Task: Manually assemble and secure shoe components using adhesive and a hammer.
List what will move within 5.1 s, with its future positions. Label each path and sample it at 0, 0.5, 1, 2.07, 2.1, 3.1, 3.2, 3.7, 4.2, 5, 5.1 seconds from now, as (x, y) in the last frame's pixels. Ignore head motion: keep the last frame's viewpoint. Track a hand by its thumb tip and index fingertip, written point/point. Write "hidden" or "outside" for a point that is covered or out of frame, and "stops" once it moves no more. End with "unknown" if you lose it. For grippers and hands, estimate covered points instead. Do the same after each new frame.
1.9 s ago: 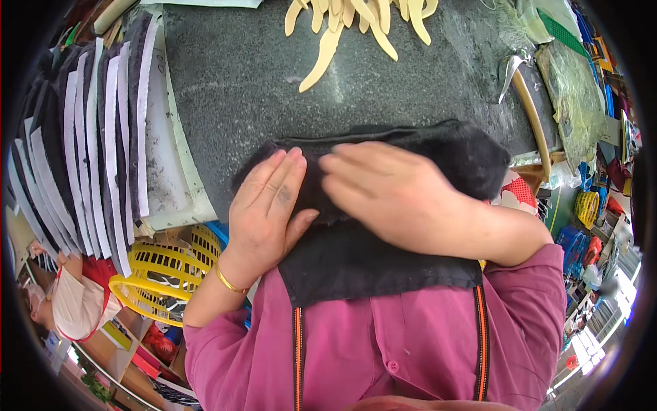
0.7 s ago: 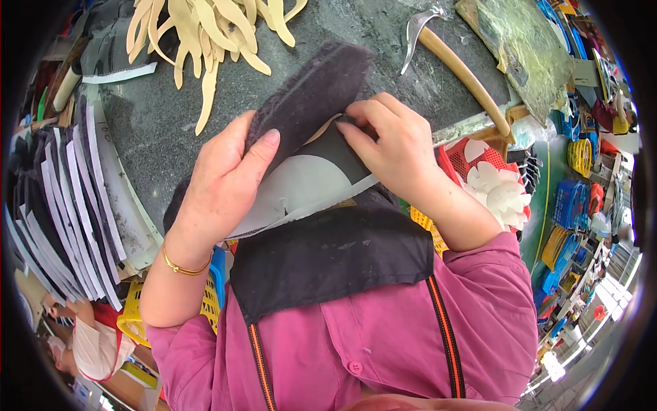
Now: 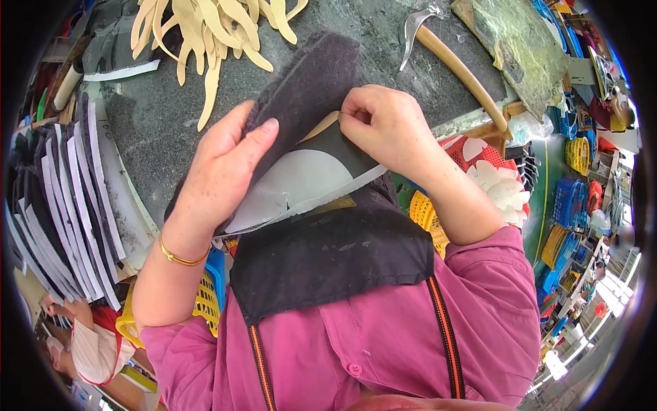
black fur-lined shoe upper: (298, 149) (300, 150) (296, 151) (309, 163) (309, 164) (278, 175) (274, 174) (285, 175) (289, 170) (271, 162) (195, 179)
left hand: (275, 121)/(282, 116) (283, 139)/(282, 135) (276, 129)/(275, 130) (311, 162)/(305, 134) (315, 166)/(312, 135) (314, 183)/(326, 142) (305, 192)/(317, 150) (298, 215)/(288, 174) (274, 208)/(289, 177) (268, 216)/(266, 190) (195, 233)/(182, 202)
right hand: (346, 116)/(349, 113) (363, 156)/(342, 136) (350, 119)/(350, 109) (403, 201)/(406, 186) (392, 186)/(393, 167) (352, 134)/(333, 108) (346, 170)/(322, 141) (319, 192)/(315, 175) (345, 199)/(312, 180) (311, 202)/(256, 172) (302, 196)/(235, 170)

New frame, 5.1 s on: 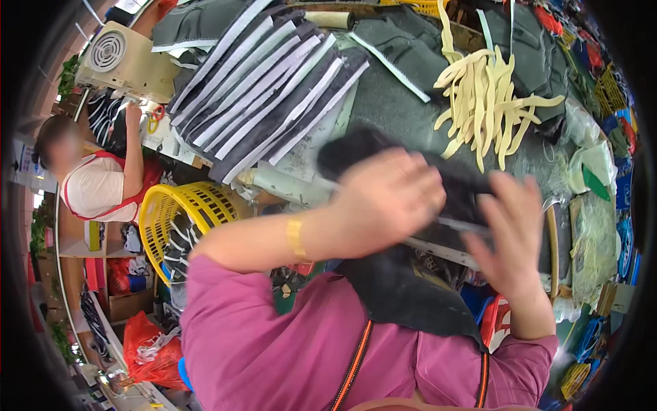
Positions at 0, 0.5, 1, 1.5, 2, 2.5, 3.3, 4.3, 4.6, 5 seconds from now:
black fur-lined shoe upper: (411, 185) (230, 35) (229, 33) (229, 33) (229, 33) (229, 33) hidden hidden hidden hidden
black fur-lined shoe upper: hidden (406, 38) (408, 24) (411, 55) (441, 16) outside (431, 254) (463, 251) (461, 249) (456, 248)
folded black shoe upper: (400, 53) (400, 53) (400, 53) (400, 53) (438, 59) (457, 48) (438, 79) stops
wooden-handled hammer: (552, 236) (552, 236) (552, 236) (552, 236) (552, 236) (552, 236) (552, 236) (518, 258) (540, 237) (511, 246)
bunch of beige foam strips: (488, 98) (488, 98) (470, 108) (482, 92) (455, 132) stops
left hand: (414, 211)/(433, 190) (203, 39)/(197, 28) (422, 58)/(436, 53) (398, 38)/(400, 31) (419, 34)/(419, 27) unknown
right hand: (470, 246)/(478, 205) (441, 107)/(441, 92) (446, 39)/(451, 33) (507, 2)/outside outside (459, 37)/(458, 36) (506, 247)/(513, 223) (509, 265)/(515, 242) (521, 243)/(525, 222) (501, 255)/(510, 249)

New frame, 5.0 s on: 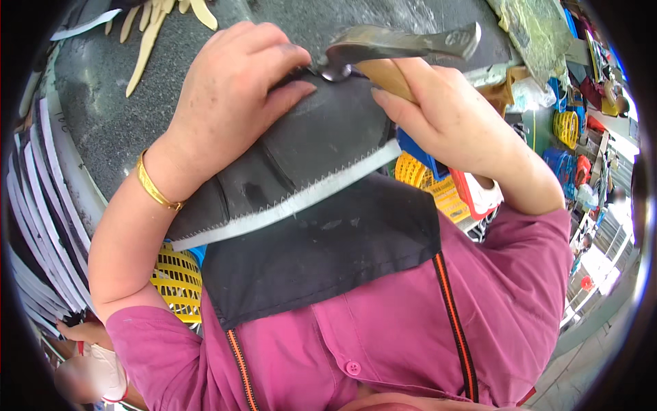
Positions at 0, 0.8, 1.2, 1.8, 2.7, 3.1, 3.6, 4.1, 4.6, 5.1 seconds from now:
black fur-lined shoe upper: (287, 154) (284, 157) (276, 157) (262, 165) (257, 166) (257, 167) stops
wooden-handled hammer: (390, 70) (362, 71) (337, 50) (309, 78) (269, 104) (252, 107) (229, 128) (215, 100) (176, 139) (165, 132)
left hand: (296, 84)/(304, 67) (278, 98)/(280, 79) (274, 112)/(276, 99) (238, 123)/(250, 102) (228, 126)/(231, 105) (221, 131)/(222, 113) (222, 134)/(217, 115) (214, 137)/(206, 125) (196, 145)/(189, 128) (198, 156)/(189, 146)
right hand: (379, 100)/(391, 77) (369, 101)/(376, 77) (363, 80)/(346, 50) (345, 104)/(330, 78) (322, 116)/(326, 90) (307, 115)/(315, 87) (301, 125)/(306, 104) (276, 108)/(291, 83) (264, 128)/(274, 102) (253, 131)/(260, 105)

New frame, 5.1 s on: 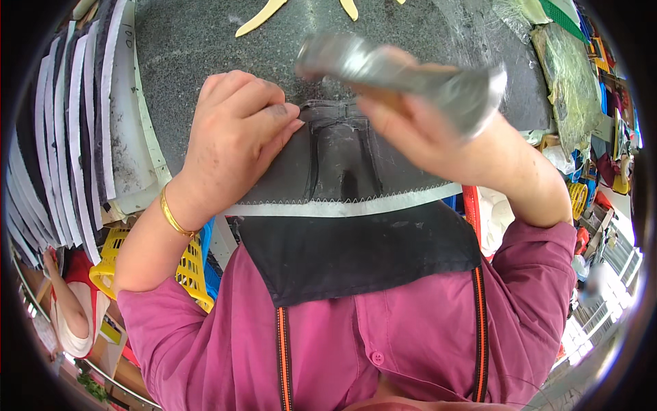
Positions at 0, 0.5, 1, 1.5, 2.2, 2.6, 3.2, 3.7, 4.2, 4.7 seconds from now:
black fur-lined shoe upper: (341, 156) (335, 163) (324, 171) (329, 164) (317, 163) (318, 164) (343, 148) (305, 104) stops
wooden-handled hammer: (390, 90) (337, 105) (310, 127) (323, 96) (303, 110) (283, 104) (467, 55) (533, 76) (539, 101) (539, 101)
left hand: (288, 125)/(288, 112) (266, 131)/(263, 109) (257, 129)/(248, 110) (248, 134)/(239, 113) (231, 130)/(226, 105) (239, 135)/(238, 122) (240, 138)/(230, 118) (395, 349)/(435, 358) (480, 342)/(484, 376) (313, 219)/(316, 203)
right hand: (367, 123)/(380, 103) (346, 138)/(355, 115) (325, 137)/(337, 115) (311, 133)/(324, 108) (301, 140)/(316, 116) (285, 129)/(299, 104) (465, 71)/(478, 68) (523, 65)/(532, 60) (480, 174)/(478, 174) (486, 135)/(490, 127)

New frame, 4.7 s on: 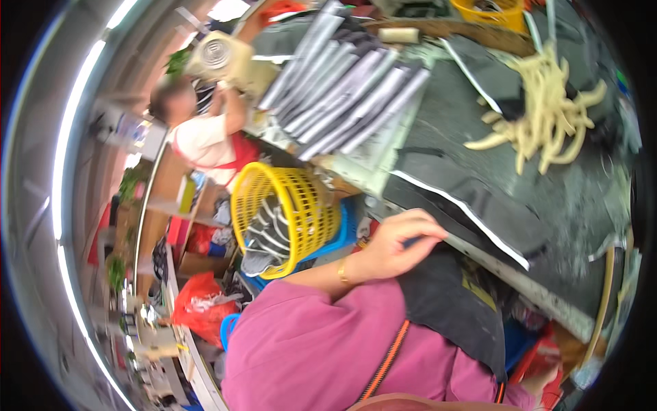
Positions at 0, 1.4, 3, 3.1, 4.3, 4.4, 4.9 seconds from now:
white semicircular heel stiffener: hidden (476, 246) (473, 211) (473, 212) (469, 211) (491, 158) (474, 221)
left hand: (432, 246)/(442, 236) (446, 235)/(464, 213) (446, 191)/(440, 177) (447, 194)/(440, 181) (450, 222)/(456, 220) (452, 174)/(471, 167) (453, 238)/(464, 231)
right hand: (561, 352)/(569, 348) (515, 261)/(522, 265) (499, 220)/(500, 238) (497, 224)/(500, 241) (471, 243)/(476, 242) (499, 197)/(505, 189) (474, 255)/(481, 252)

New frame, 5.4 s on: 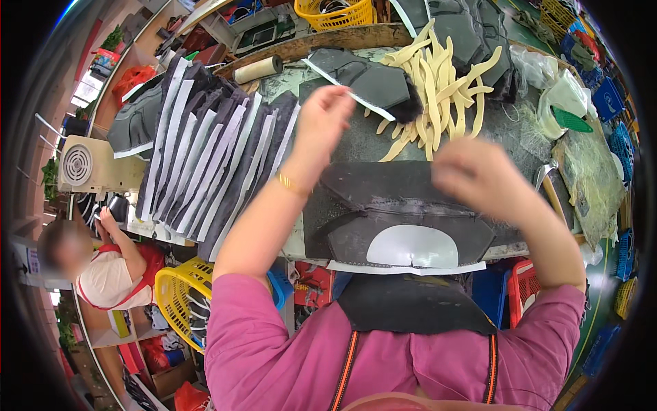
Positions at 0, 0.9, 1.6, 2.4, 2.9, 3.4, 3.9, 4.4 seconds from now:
folded black shoe upper: (364, 84) (301, 49) (361, 107) stops
beige foam strip: hidden hidden (414, 44) (340, 34) (341, 18) (274, 13) (387, 148) (434, 225)
bunch of beige foam strips: (439, 92) (439, 92) (431, 105) (422, 100) (431, 111) stops
left hand: (353, 97)/(351, 94) (295, 52)/(291, 41) (381, 37)/(403, 35) (336, 32)/(343, 28) (328, 16)/(337, 11) (229, 11)/(243, 1) (402, 98)/(402, 105) (400, 223)/(405, 215)
right hand: (441, 184)/(441, 168) (399, 62)/(396, 59) (424, 56)/(417, 44) (423, 92)/(417, 84) (385, 67)/(383, 46) (367, 48)/(359, 34) (432, 64)/(425, 76) (458, 221)/(443, 217)

